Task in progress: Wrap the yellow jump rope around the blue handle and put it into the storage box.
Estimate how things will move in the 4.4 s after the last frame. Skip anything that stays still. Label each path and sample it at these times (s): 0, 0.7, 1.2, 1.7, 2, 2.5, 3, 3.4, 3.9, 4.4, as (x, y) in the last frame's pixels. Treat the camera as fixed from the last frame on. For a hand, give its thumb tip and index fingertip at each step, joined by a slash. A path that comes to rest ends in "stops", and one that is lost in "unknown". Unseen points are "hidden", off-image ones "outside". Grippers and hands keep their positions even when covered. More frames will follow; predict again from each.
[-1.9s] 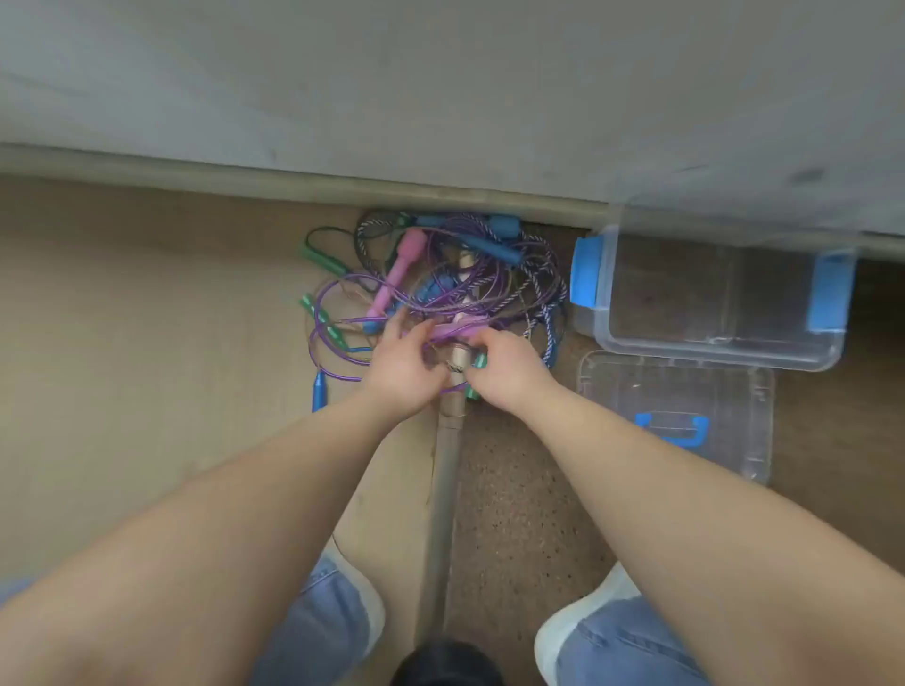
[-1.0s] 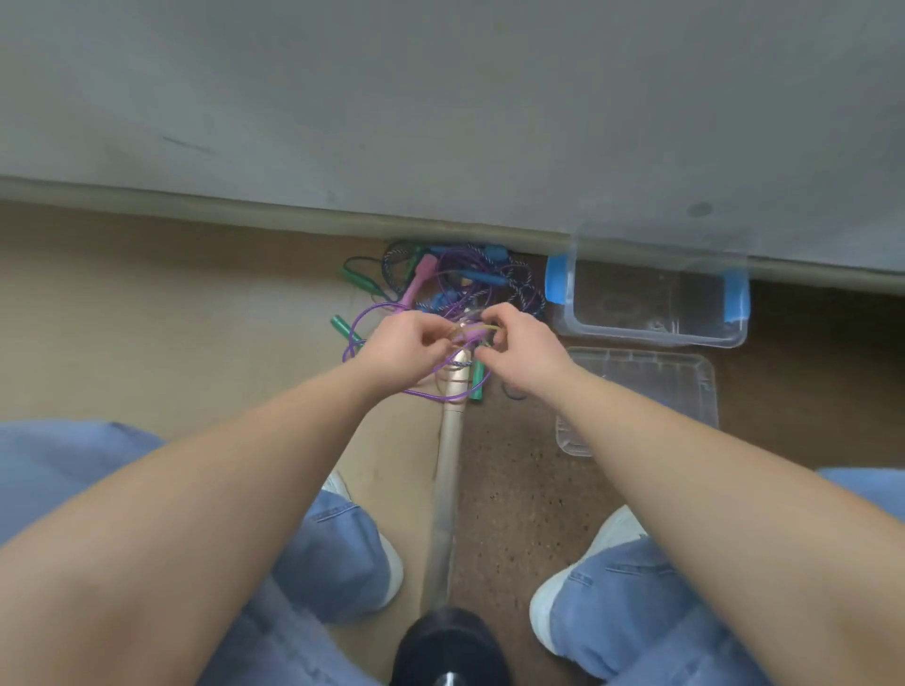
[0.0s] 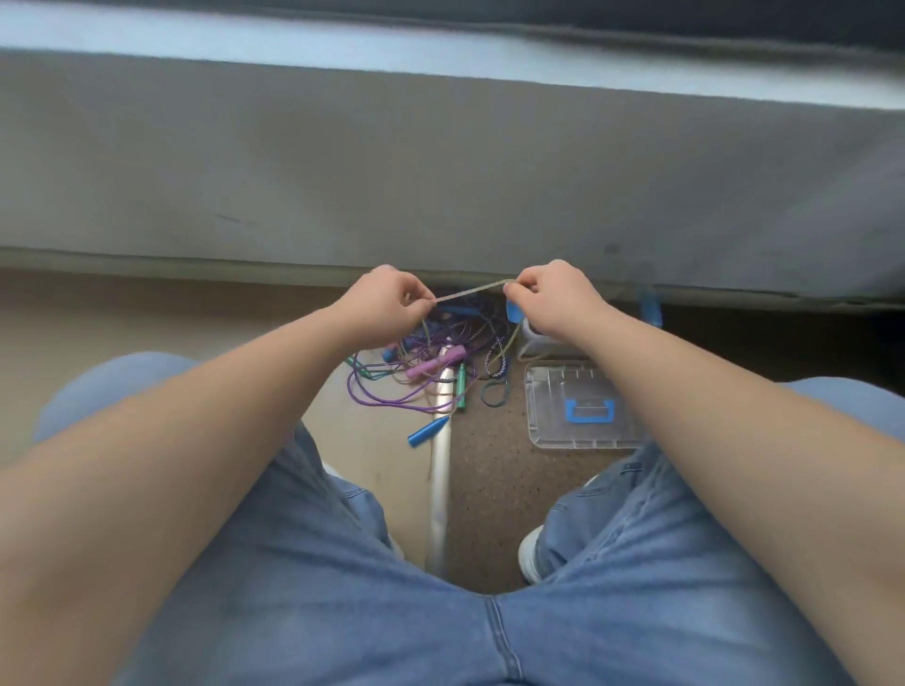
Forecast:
yellow jump rope with blue handles: (470, 293) (478, 249) (461, 330) (428, 403) (427, 411) (429, 380) (442, 330) (481, 306) (502, 317) (478, 311)
left hand: (429, 297)/(434, 307) (418, 262)/(435, 260) (418, 269)/(429, 238) (396, 371)/(411, 368) (386, 377)/(391, 375) (404, 378)/(411, 371) (420, 378)/(442, 376) (414, 400)/(424, 397) (422, 360)/(424, 371) (441, 320)/(443, 313)
right hand: (509, 282)/(516, 305) (526, 244)/(523, 280) (485, 269)/(490, 267) (452, 381)/(442, 383) (446, 411)/(438, 406) (442, 384)/(446, 378) (428, 340)/(421, 352) (457, 336)/(475, 327) (494, 333)/(504, 341) (468, 321)/(470, 337)

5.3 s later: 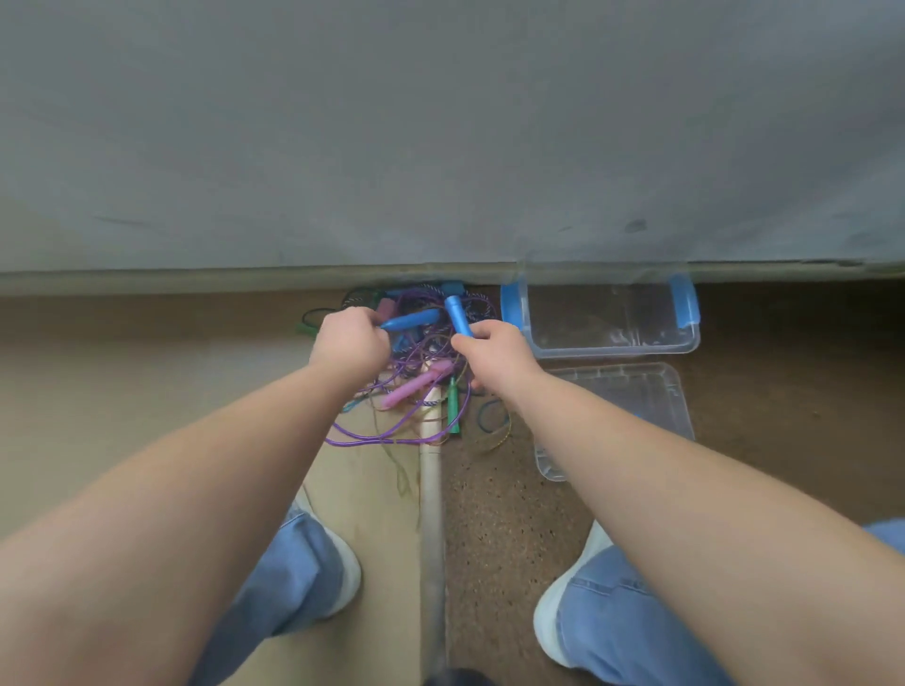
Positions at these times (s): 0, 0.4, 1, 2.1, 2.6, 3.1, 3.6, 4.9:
yellow jump rope with blue handles: (436, 320) (459, 317) (512, 208) (433, 312) (421, 308) (424, 308) (415, 327) (369, 386)
left hand: (376, 327)/(383, 325) (412, 323)/(418, 302) (443, 263)/(455, 249) (384, 254)/(410, 253) (368, 231)/(390, 225) (364, 251)/(385, 235) (357, 263)/(385, 250) (415, 357)/(368, 344)
right hand: (453, 334)/(454, 338) (444, 338)/(450, 329) (491, 206)/(483, 210) (435, 300)/(436, 323) (423, 285)/(387, 325) (437, 317)/(403, 319) (427, 350)/(410, 357) (409, 386)/(405, 385)

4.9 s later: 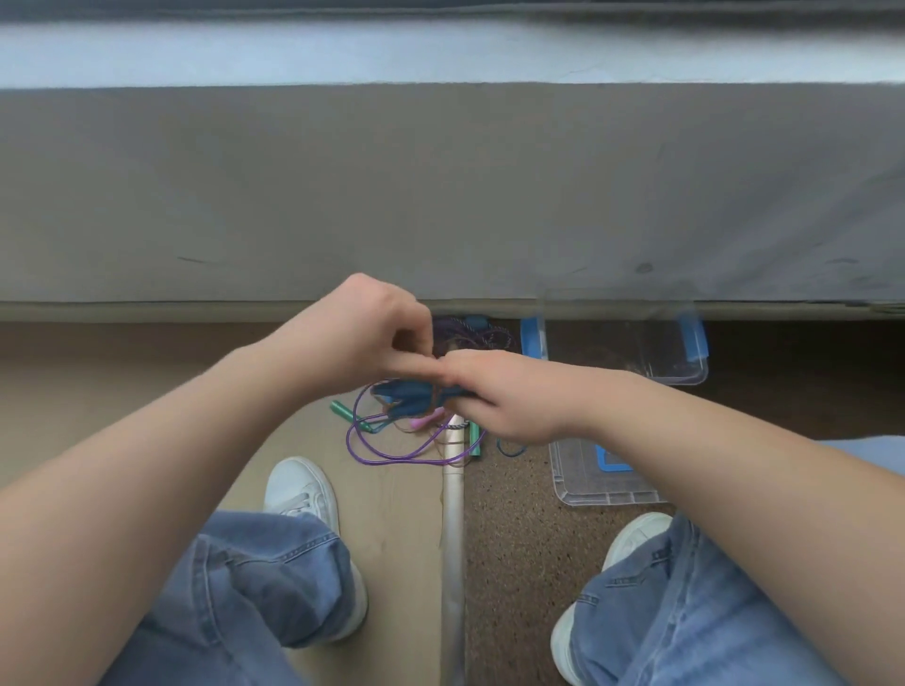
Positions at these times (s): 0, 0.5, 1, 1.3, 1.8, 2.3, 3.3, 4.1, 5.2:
yellow jump rope with blue handles: (417, 395) (441, 340) (464, 314) (456, 361) (457, 305) (439, 395) (463, 392) (449, 354) (446, 382)
left hand: (454, 372)/(416, 362) (427, 299)/(425, 343) (473, 371)/(457, 388) (454, 355)/(425, 350) (419, 299)/(423, 343) (443, 320)/(404, 357) (449, 403)/(425, 400) (433, 313)/(441, 315) (458, 334)/(412, 354)
right hand: (445, 399)/(442, 399) (457, 355)/(440, 353) (482, 327)/(463, 299) (472, 365)/(449, 353) (472, 325)/(453, 306) (463, 401)/(424, 368) (473, 393)/(434, 378) (472, 371)/(436, 357) (461, 394)/(453, 388)

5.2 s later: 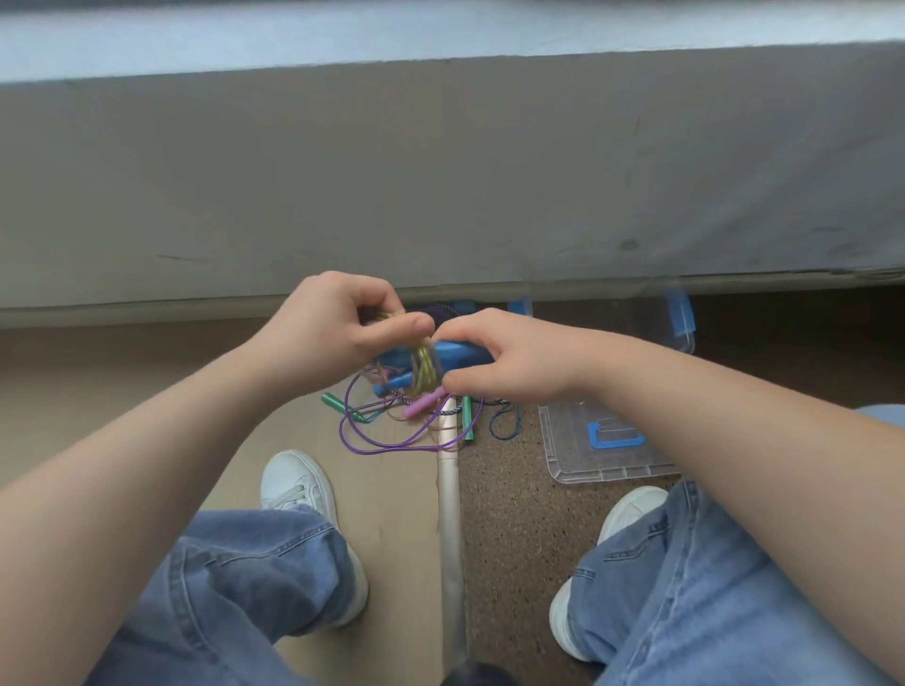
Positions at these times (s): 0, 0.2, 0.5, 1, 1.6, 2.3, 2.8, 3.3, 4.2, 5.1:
yellow jump rope with blue handles: (427, 365) (424, 346) (455, 257) (417, 407) (485, 255) (426, 352) (464, 289) (434, 377) (445, 289) (441, 321)
left hand: (435, 316)/(392, 338) (410, 278)/(395, 325) (416, 307)/(436, 345) (437, 349)/(392, 355) (449, 346)/(423, 382) (395, 291)/(338, 336) (440, 337)/(440, 374) (411, 299)/(373, 334) (402, 317)/(431, 281) (410, 308)/(406, 310)
right hand: (443, 376)/(435, 370) (447, 379)/(442, 368) (463, 285)/(467, 289) (444, 411)/(429, 408) (488, 271)/(501, 283) (459, 361)/(443, 352) (484, 299)/(488, 290) (458, 377)/(451, 371) (460, 307)/(464, 292) (427, 323)/(434, 251)

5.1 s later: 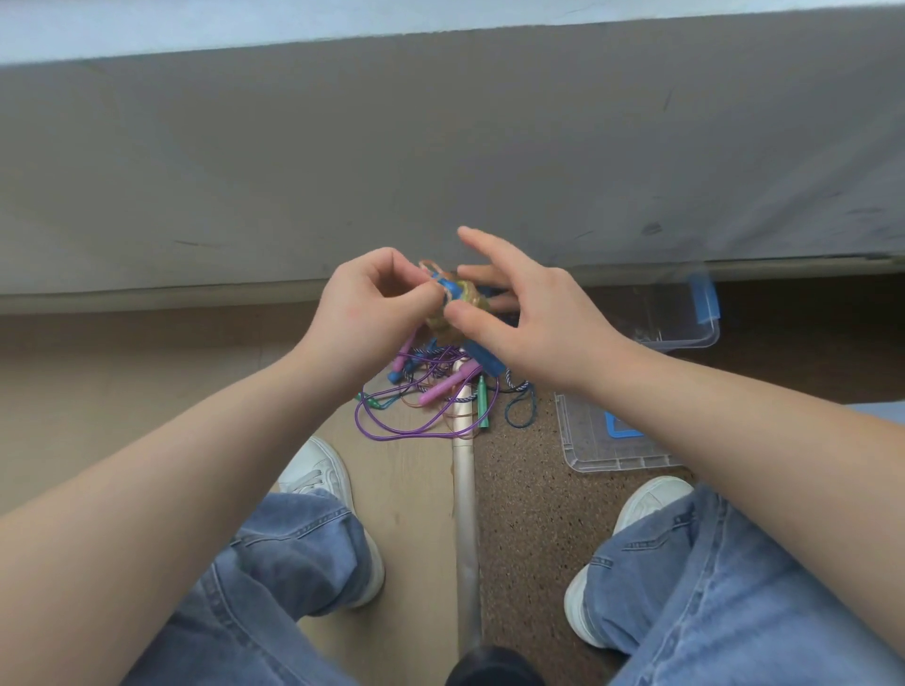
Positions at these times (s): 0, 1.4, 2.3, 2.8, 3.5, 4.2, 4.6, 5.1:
yellow jump rope with blue handles: (464, 306) (471, 315) (480, 316) (474, 334) (483, 345) (490, 346) (533, 334) (575, 299)
left hand: (432, 292)/(427, 294) (437, 299)/(449, 296) (456, 303)/(470, 305) (427, 272)/(454, 291) (423, 275)/(447, 305) (439, 263)/(442, 239) (499, 266)/(510, 247) (546, 278)/(565, 261)
right hand: (449, 308)/(456, 233) (451, 304)/(448, 279) (459, 304)/(466, 284) (447, 317)/(470, 306) (463, 330)/(449, 283) (479, 336)/(472, 301) (519, 321)/(524, 294) (567, 274)/(576, 259)

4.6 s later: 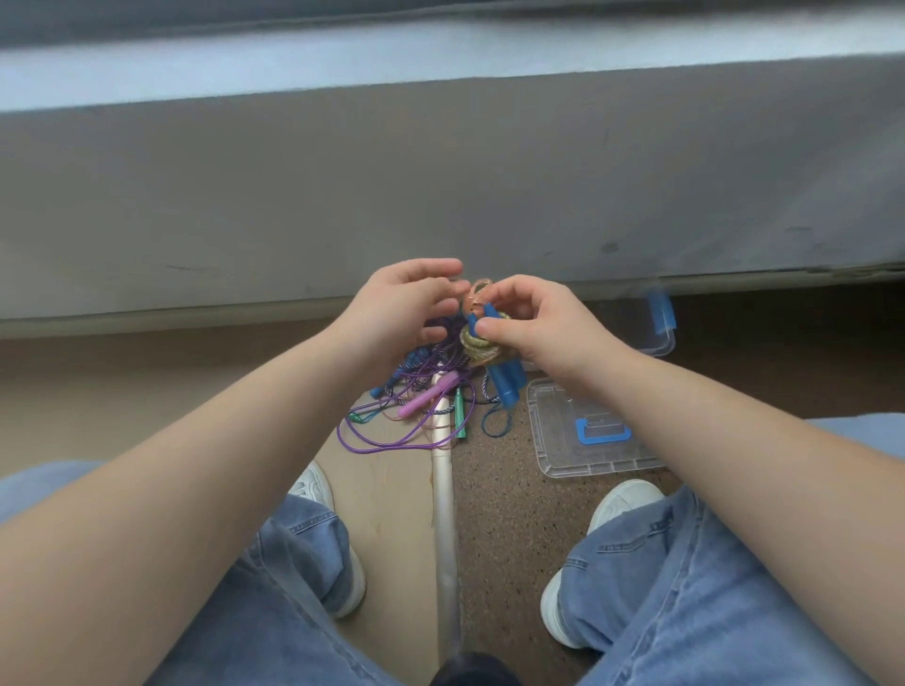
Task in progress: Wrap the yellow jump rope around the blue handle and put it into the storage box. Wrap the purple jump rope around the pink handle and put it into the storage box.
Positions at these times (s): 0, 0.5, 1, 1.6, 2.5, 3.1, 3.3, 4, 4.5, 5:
yellow jump rope with blue handles: (486, 341) (531, 312) (554, 317) hidden hidden hidden hidden hidden hidden hidden
purple jump rope with pink handles: (421, 396) (421, 396) (421, 396) (421, 396) (415, 371) (413, 356) (415, 343) (413, 315) (441, 272) (428, 257)
left hand: (453, 282)/(464, 265) (502, 293)/(519, 277) (518, 310)/(525, 298) (444, 345)/(455, 336) (398, 371)/(384, 343) (385, 348)/(378, 337) (391, 337)/(380, 337) (388, 287)/(398, 304) (432, 275)/(450, 273) (390, 247)/(402, 184)
right hand: (473, 329)/(477, 306) (523, 289)/(532, 275) (564, 291)/(576, 280) (480, 329)/(473, 322) (451, 389)/(443, 377) (440, 366)/(439, 358) (452, 340)/(439, 331) (462, 315)/(464, 292) (458, 287)/(450, 289) (443, 280)/(446, 293)

